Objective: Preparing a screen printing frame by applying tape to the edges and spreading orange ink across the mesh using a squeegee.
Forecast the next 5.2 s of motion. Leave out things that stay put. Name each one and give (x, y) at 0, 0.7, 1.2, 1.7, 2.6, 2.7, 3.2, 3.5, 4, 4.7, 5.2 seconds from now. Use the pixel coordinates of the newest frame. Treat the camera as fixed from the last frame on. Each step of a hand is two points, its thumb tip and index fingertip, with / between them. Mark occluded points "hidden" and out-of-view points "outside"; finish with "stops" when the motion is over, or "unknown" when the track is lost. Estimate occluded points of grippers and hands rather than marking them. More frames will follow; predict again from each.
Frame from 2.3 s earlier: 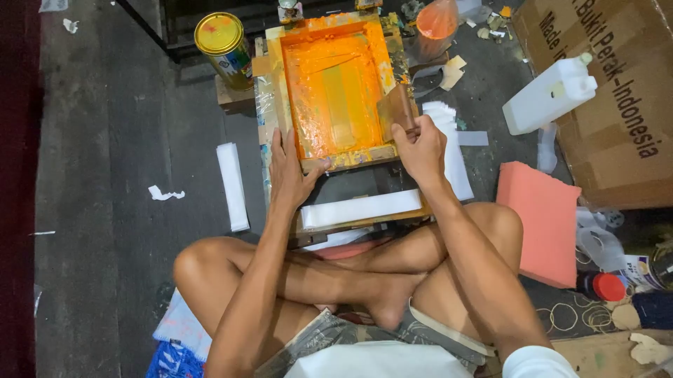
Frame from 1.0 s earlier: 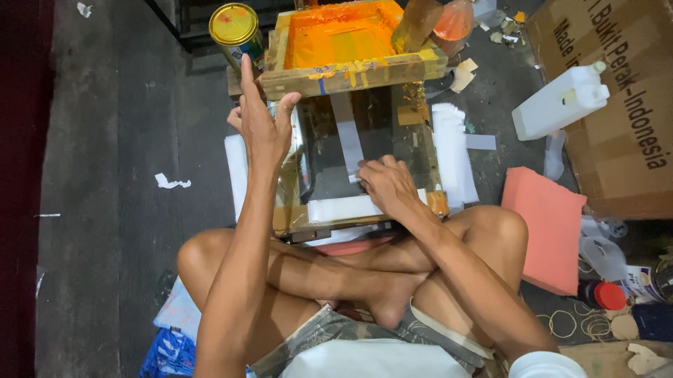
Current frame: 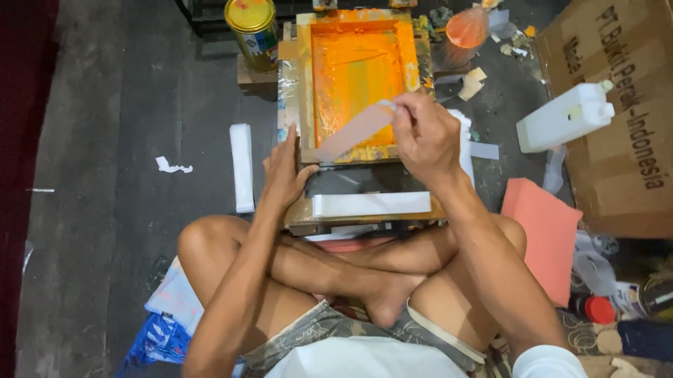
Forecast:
translucent white strip: (355, 130) (215, 129) (243, 154) (248, 164) stops
translucent white strip: hidden hidden hidden hidden hidden hidden (374, 202) (375, 201) (380, 183) (413, 156) (387, 171)
stack of white strips: (371, 205) (371, 205) (371, 205) (371, 205) (371, 205) (371, 205) (381, 206) (387, 207) (405, 203) stops
left hand: (318, 170)/(291, 126) (231, 150)/(237, 151) (234, 163)/(237, 172) (241, 177)/(248, 178) (284, 163)/(290, 160) (311, 178)/(319, 175) (350, 206)/(353, 194) (351, 201)/(347, 199) (347, 184)/(351, 177) (359, 176)/(363, 168) (335, 184)/(338, 180)
right hand: (401, 107)/(394, 102) (242, 158)/(245, 141) (254, 167)/(259, 158) (264, 181)/(264, 175) (315, 166)/(306, 149) (341, 169)/(333, 156) (399, 205)/(396, 192) (399, 204)/(398, 192) (411, 189)/(407, 182) (397, 169)/(395, 163) (421, 161)/(413, 175)

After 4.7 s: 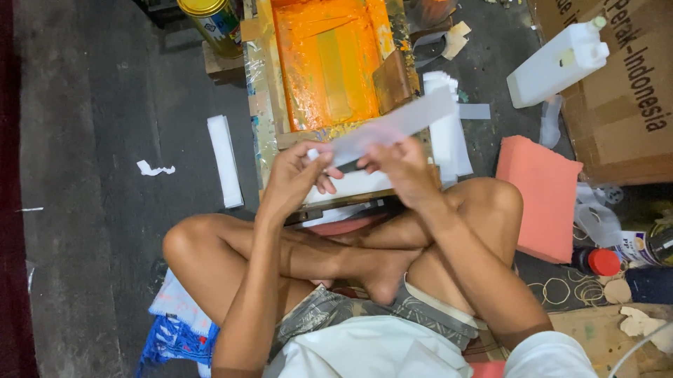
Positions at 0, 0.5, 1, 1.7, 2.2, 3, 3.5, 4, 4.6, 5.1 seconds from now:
wooden screen printing frame with orange ink: (331, 65) (331, 65) (331, 65) (331, 65) (331, 65) (331, 65) (331, 65) (331, 65) (330, 62) (330, 42)
translucent white strip: (384, 128) (361, 147) (365, 152) (348, 171) (358, 182) (339, 157) (363, 161) (353, 156) (387, 163) (357, 134)
left hand: (330, 157)/(334, 147) (307, 168)/(311, 164) (316, 160)/(326, 155) (316, 149)/(334, 132) (328, 144)/(337, 159) (286, 141)/(263, 114) (325, 172)/(333, 172) (295, 152)/(305, 143) (288, 154)/(268, 132) (272, 116)/(257, 97)
right hand: (367, 144)/(367, 138) (395, 132)/(389, 148) (354, 147)/(353, 142) (351, 172)/(337, 165) (334, 154)/(331, 174) (391, 153)/(382, 145) (420, 148)/(406, 139) (414, 154)/(407, 143) (439, 147)/(432, 137) (409, 140)/(404, 135)

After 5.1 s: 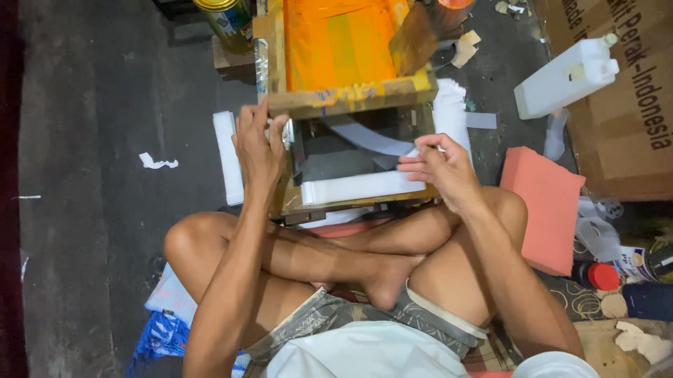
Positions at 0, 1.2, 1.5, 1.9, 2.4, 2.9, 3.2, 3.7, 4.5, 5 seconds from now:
wooden screen printing frame with orange ink: (345, 44) (345, 13) (344, 12) (343, 11) (344, 11) (343, 11) (343, 14) (344, 52) (345, 69) (345, 69)
translucent white strip: (368, 138) (349, 106) (347, 103) (347, 102) (348, 102) (347, 103) (347, 103) (347, 103) hidden hidden
left hand: (283, 115)/(269, 96) (268, 66)/(261, 45) (268, 65)/(265, 50) (268, 64)/(266, 50) (268, 63)/(266, 48) (268, 65)/(263, 47) (269, 68)/(266, 50) (292, 137)/(279, 121) (334, 200)/(330, 171) (328, 206)/(332, 183)
right hand: (420, 147)/(415, 142) (361, 153)/(351, 140) (363, 151)/(352, 140) (362, 152)/(354, 142) (363, 150)/(354, 142) (364, 151)/(355, 141) (368, 151)/(354, 144) (375, 163)/(360, 159) (392, 193)/(384, 169) (391, 191)/(390, 169)

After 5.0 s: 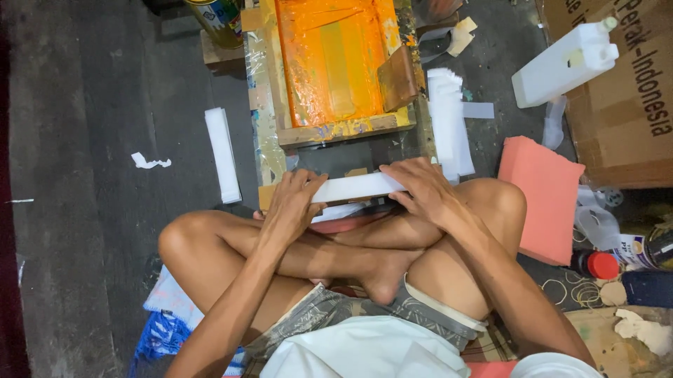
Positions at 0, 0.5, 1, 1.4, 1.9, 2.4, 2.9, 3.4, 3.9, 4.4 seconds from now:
wooden squeegee: (399, 79) (399, 79) (365, 42) (326, 10) (337, 64) (344, 96) (332, 74) outside (326, 20) (336, 112)
left hand: (322, 204)/(326, 180) (295, 121)/(296, 117) (297, 72)/(296, 68) (291, 69)/(293, 67) (286, 73)/(265, 59) (286, 75)/(269, 75) (287, 74)/(268, 71) (283, 76)/(269, 64) (283, 75)/(264, 59) (292, 103)/(272, 93)
right hand: (386, 187)/(384, 165) (417, 108)/(437, 88) (372, 73)/(374, 63) (343, 44)/(331, 31) (349, 90)/(344, 80) (355, 114)/(349, 109) (353, 97)/(348, 70) (341, 30)/(340, 12) (348, 56)/(347, 37) (359, 115)/(355, 105)

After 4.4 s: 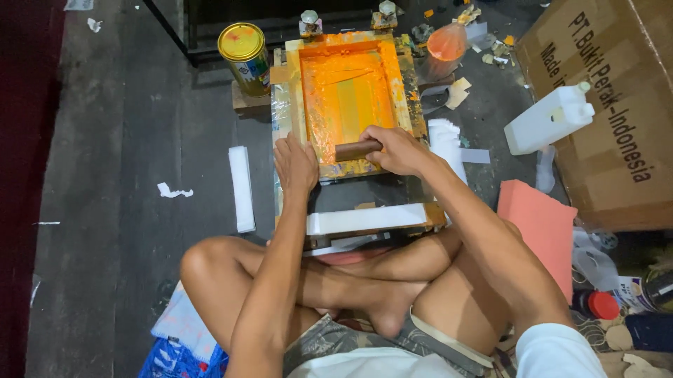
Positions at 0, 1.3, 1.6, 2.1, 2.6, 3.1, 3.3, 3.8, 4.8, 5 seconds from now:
wooden squeegee: (357, 150) (346, 86) (346, 82) (351, 129) (357, 151) (357, 151) (355, 142) (347, 105) (356, 136) (357, 142)
left hand: (309, 144)/(292, 135) (301, 102)/(290, 100) (300, 99)/(289, 95) (308, 127)/(291, 120) (311, 139)/(292, 127) (310, 139)/(291, 128) (309, 132)/(291, 126) (307, 108)/(292, 107) (308, 127)/(291, 121) (310, 134)/(292, 127)
right hand: (370, 156)/(367, 148) (355, 92)/(351, 78) (357, 88)/(352, 78) (363, 136)/(360, 126) (367, 157)/(364, 147) (365, 158)/(363, 146) (364, 149)/(362, 136) (354, 110)/(354, 98) (365, 144)/(365, 130) (367, 149)/(368, 138)

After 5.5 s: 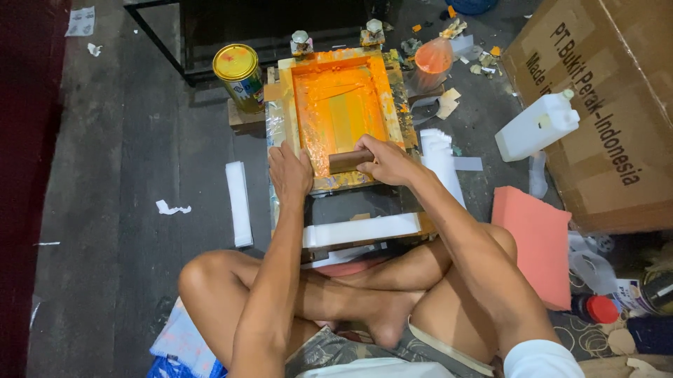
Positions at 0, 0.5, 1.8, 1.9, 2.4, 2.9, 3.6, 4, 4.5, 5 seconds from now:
wooden squeegee: (351, 161) (349, 151) (351, 148) (352, 154) (353, 160) (353, 156) (340, 100) (342, 124) (350, 163) (350, 158)
left hand: (303, 151)/(286, 145) (301, 143)/(285, 139) (301, 135)/(286, 130) (303, 140)/(286, 134) (303, 149)/(287, 142) (303, 147)/(286, 140) (296, 120)/(282, 112) (295, 121)/(284, 117) (299, 143)/(284, 137) (301, 151)/(286, 145)
right hand: (359, 166)/(360, 158) (357, 159)/(354, 144) (359, 156)/(359, 144) (361, 162)/(360, 149) (361, 165)/(361, 156) (361, 160)/(358, 150) (346, 104)/(346, 94) (353, 133)/(346, 120) (360, 167)/(355, 159) (357, 162)/(356, 154)

